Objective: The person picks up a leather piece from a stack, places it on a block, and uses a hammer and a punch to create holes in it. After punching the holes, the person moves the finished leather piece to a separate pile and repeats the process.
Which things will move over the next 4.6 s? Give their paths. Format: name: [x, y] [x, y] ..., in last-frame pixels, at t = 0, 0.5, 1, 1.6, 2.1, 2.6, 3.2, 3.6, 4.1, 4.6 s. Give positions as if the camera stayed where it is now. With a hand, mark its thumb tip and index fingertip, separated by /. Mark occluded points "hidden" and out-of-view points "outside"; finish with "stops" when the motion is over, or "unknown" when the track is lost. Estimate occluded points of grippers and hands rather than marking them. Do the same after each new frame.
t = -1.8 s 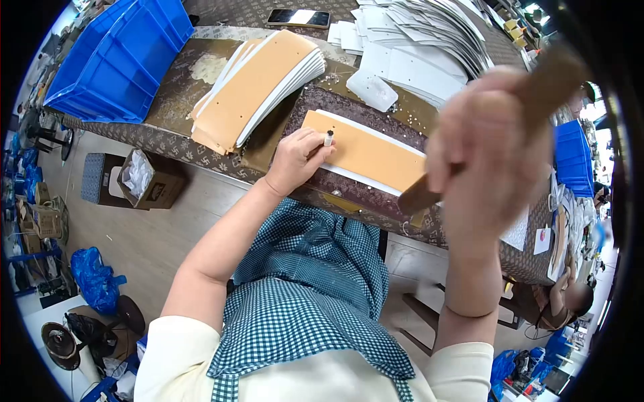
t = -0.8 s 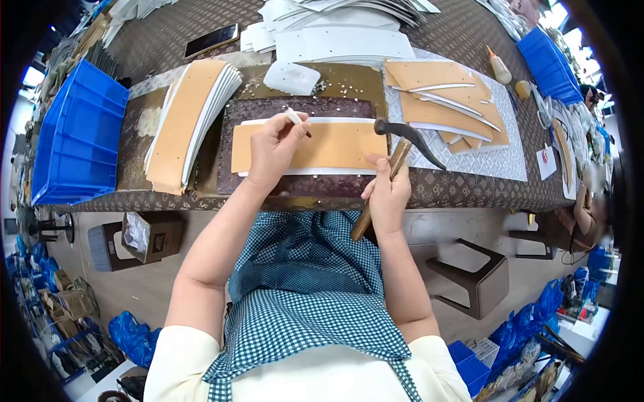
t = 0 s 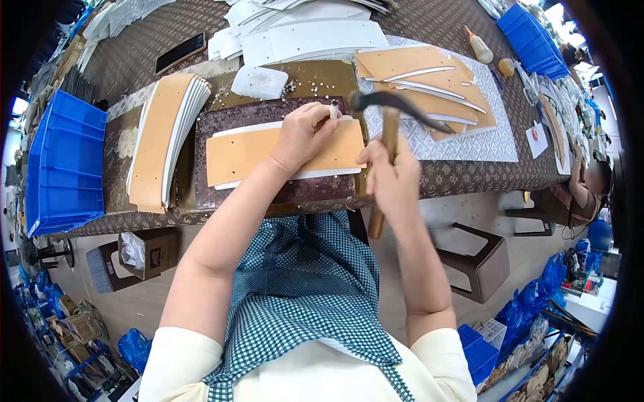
hammer with wooden handle: [387, 146] [399, 122] [396, 131] [372, 175] [371, 177] [374, 170] [415, 159] [392, 168] [369, 172] [383, 167]
small white-wrapped hole punch: [333, 112] [335, 112] [335, 111] [324, 108] [328, 143] [339, 144] [341, 146] [340, 147] [333, 142] [184, 166]
left hand: [336, 120]/[335, 115] [335, 120]/[333, 116] [336, 119]/[335, 114] [329, 120]/[323, 119] [332, 154]/[336, 143] [340, 156]/[339, 151] [340, 156]/[337, 151] [340, 157]/[336, 152] [337, 151]/[328, 148] [193, 161]/[191, 156]
right hand: [374, 141]/[372, 145] [381, 125]/[395, 127] [380, 129]/[389, 139] [364, 164]/[361, 164] [364, 165]/[360, 165] [363, 163]/[360, 169] [399, 164]/[408, 172] [379, 171]/[390, 170] [361, 161]/[356, 165] [376, 154]/[371, 151]

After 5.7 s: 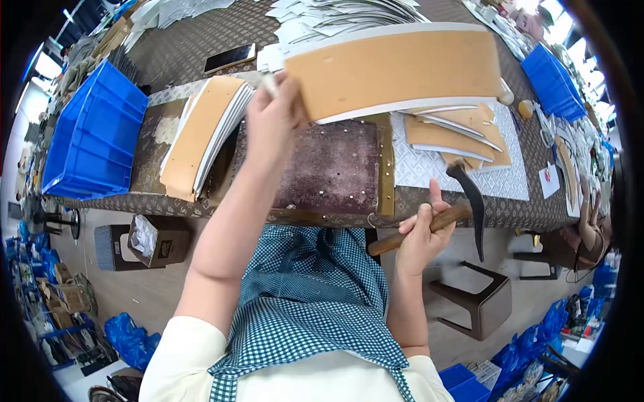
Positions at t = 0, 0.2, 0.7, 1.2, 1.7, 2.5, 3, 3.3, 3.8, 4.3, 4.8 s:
hammer with wooden handle: [441, 221] [427, 223] [369, 203] [382, 211] [410, 233] [334, 268] [355, 175] [357, 168] [287, 60] [266, 43] [333, 131]
small white-wrapped hole punch: [270, 85] [338, 60] [237, 89] [174, 119] [194, 133] [234, 159] [250, 139] [255, 136] [258, 134] stops
tan leather piece with white edges: [387, 72] [430, 95] [428, 103] stops
tan leather piece with white edges: [199, 133] [199, 133] [199, 124] [197, 109] [313, 164] stops
left hand: [295, 77]/[299, 74] [352, 57]/[351, 52] [210, 136]/[182, 127] [197, 123]/[173, 103] [307, 183]/[316, 133] [241, 161]/[241, 155] [256, 141]/[255, 136] [261, 139]/[261, 136] [262, 141]/[263, 137] stops
right hand: [426, 205]/[434, 204] [415, 208]/[422, 207] [354, 200]/[359, 196] [368, 206]/[372, 203] [396, 225]/[402, 221] [323, 273]/[320, 269] [340, 176]/[341, 175] [342, 169]/[343, 169] [259, 95]/[269, 86] [231, 68]/[251, 69] [323, 138]/[335, 143]

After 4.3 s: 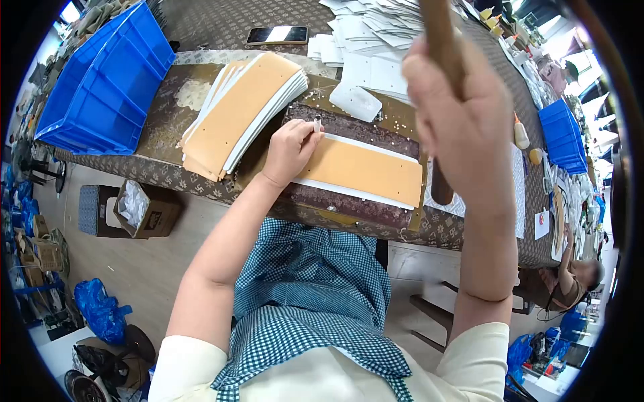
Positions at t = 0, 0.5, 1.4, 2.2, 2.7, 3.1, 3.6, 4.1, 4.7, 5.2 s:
hammer with wooden handle: [445, 65] [397, 146] [385, 170] [385, 167] [385, 167] [466, 98] [537, 107] [442, 191] [433, 199] [434, 199]
small white-wrapped hole punch: [317, 126] [316, 126] [307, 127] [298, 149] [302, 156] [308, 156] [310, 156] [310, 157] [383, 143] [406, 149]
left hand: [321, 133]/[320, 129] [319, 133]/[317, 133] [312, 129]/[314, 129] [308, 153]/[307, 146] [309, 163]/[310, 154] [314, 164]/[313, 159] [314, 165]/[313, 161] [316, 165]/[316, 157] [387, 149]/[387, 143] [409, 157]/[409, 151]
right hand: [399, 67]/[404, 74] [389, 151]/[393, 156] [379, 164]/[377, 171] [375, 162]/[373, 164] [374, 162]/[371, 165] [427, 110]/[416, 93] [514, 101]/[462, 71] [434, 188]/[429, 186] [427, 191]/[422, 189] [426, 193]/[423, 188]

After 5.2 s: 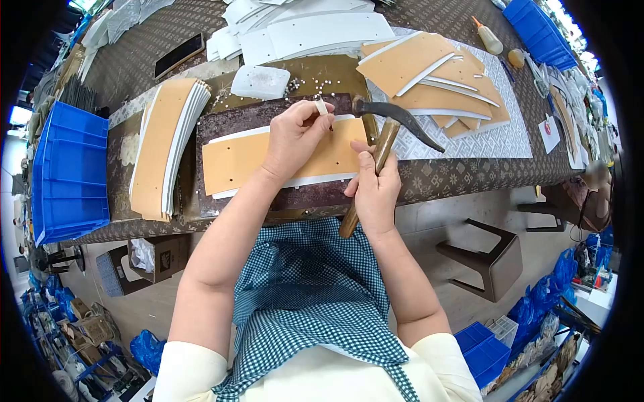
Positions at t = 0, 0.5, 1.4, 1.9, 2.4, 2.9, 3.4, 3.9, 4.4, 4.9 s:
hammer with wooden handle: [380, 156] [379, 157] [447, 74] [454, 63] [387, 165] [380, 167] [378, 168] [577, 209] [584, 254] [400, 162]
small white-wrapped hole punch: [323, 110] [327, 107] [336, 110] [336, 112] [332, 108] [325, 137] [332, 147] [341, 147] stops
left hand: [329, 118]/[328, 110] [332, 119]/[331, 111] [335, 121]/[336, 116] [335, 122]/[337, 115] [334, 120]/[331, 116] [331, 148]/[334, 137] [336, 158]/[338, 149] stops
right hand: [366, 153]/[363, 147] [364, 153]/[362, 147] [407, 88]/[414, 89] [414, 71]/[424, 81] [374, 158]/[370, 158] [368, 161]/[366, 160] [367, 161]/[365, 161] [559, 184]/[531, 111] [612, 217]/[582, 149] [389, 152]/[384, 155]

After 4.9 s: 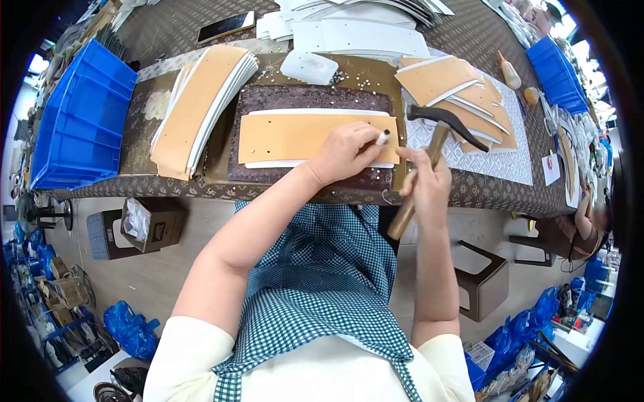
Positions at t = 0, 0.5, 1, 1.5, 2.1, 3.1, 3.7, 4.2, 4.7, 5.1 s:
hammer with wooden handle: [430, 159] [414, 159] [405, 160] [413, 160] [411, 164] [409, 162] [431, 185] [349, 142] [349, 144] [342, 130]
small white-wrapped hole punch: [382, 138] [263, 133] [224, 144] [232, 157] [355, 43] [162, 97] [199, 109] [235, 122] [261, 100] [271, 99]
tan leather piece with white edges: [316, 138] [321, 138] [313, 141] [313, 151] [465, 60] [458, 70] stops
tan leather piece with white edges: [194, 106] [194, 106] [194, 106] [194, 106] [194, 106] [191, 78] [325, 134] [312, 134] stops
left hand: [378, 149]/[378, 141] [275, 137]/[284, 124] [236, 141]/[232, 135] [252, 160]/[250, 147] [375, 47]/[376, 38] [190, 102]/[158, 77] [315, 154]/[324, 101] [240, 122]/[241, 116] [267, 101]/[265, 96] [276, 104]/[275, 98]
right hand: [422, 148]/[416, 151] [404, 150]/[401, 141] [395, 153]/[392, 148] [401, 155]/[397, 149] [401, 157]/[400, 148] [398, 155]/[396, 148] [418, 180]/[415, 178] [335, 138]/[334, 138] [335, 141]/[335, 141] [326, 134]/[328, 136]

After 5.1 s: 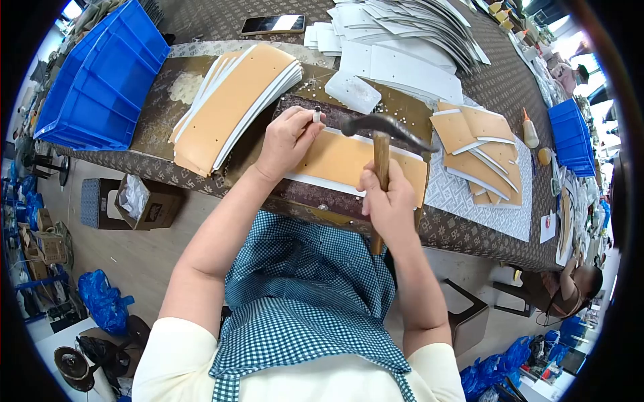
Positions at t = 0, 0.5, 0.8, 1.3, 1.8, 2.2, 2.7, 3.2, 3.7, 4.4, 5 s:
hammer with wooden handle: [381, 169] [378, 127] [527, 76] [389, 175] [385, 180] [385, 178] [379, 179] [358, 163] [360, 168] [436, 206] [436, 205]
small white-wrapped hole punch: [316, 118] [318, 118] [319, 116] [319, 114] [293, 131] [297, 146] [303, 151] [308, 155] [308, 155] [308, 139] [411, 145]
left hand: [319, 125]/[320, 117] [320, 126]/[318, 122] [321, 126]/[321, 118] [320, 125]/[323, 115] [304, 139]/[302, 133] [307, 156]/[306, 147] [311, 162]/[309, 151] [313, 164]/[309, 157] [312, 164]/[309, 157] [321, 144]/[319, 141] [414, 155]/[415, 148]
right hand: [367, 170]/[366, 170] [365, 136]/[382, 138] outside/[463, 3] [380, 165]/[375, 172] [378, 169]/[373, 175] [377, 169]/[373, 175] [365, 176]/[365, 182] [346, 173]/[358, 165] [355, 181]/[366, 173] [431, 195]/[423, 194] [431, 197]/[424, 195]

